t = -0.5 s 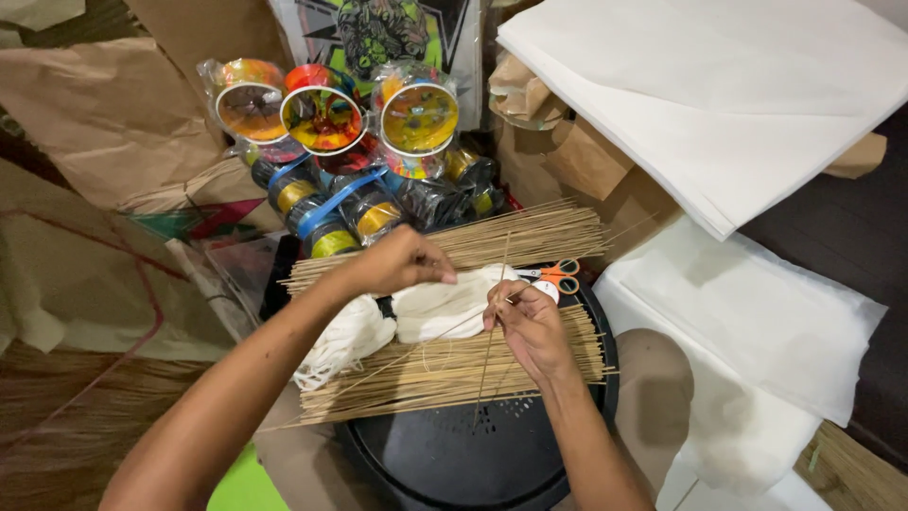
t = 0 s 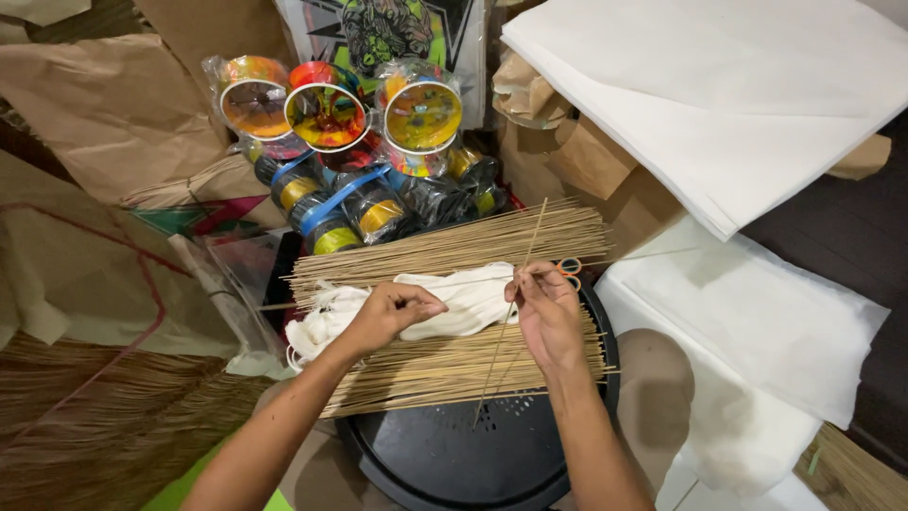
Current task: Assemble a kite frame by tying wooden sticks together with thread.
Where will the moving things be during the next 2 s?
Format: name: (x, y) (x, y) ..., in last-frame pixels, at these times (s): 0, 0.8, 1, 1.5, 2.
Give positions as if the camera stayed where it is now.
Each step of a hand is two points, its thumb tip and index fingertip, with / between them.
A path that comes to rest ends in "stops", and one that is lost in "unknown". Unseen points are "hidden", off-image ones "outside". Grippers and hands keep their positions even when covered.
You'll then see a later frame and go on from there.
crossed thin wooden sticks (kite frame): (519, 277) (583, 252) (598, 252) (573, 251) (577, 252)
left hand: (442, 312)/(448, 309) (336, 298)/(342, 280) (298, 263)/(300, 247) (409, 264)/(419, 246) (410, 289)/(402, 265)
right hand: (523, 276)/(523, 271) (587, 255)/(592, 246) (600, 253)/(606, 244) (574, 255)/(578, 248) (577, 256)/(580, 249)

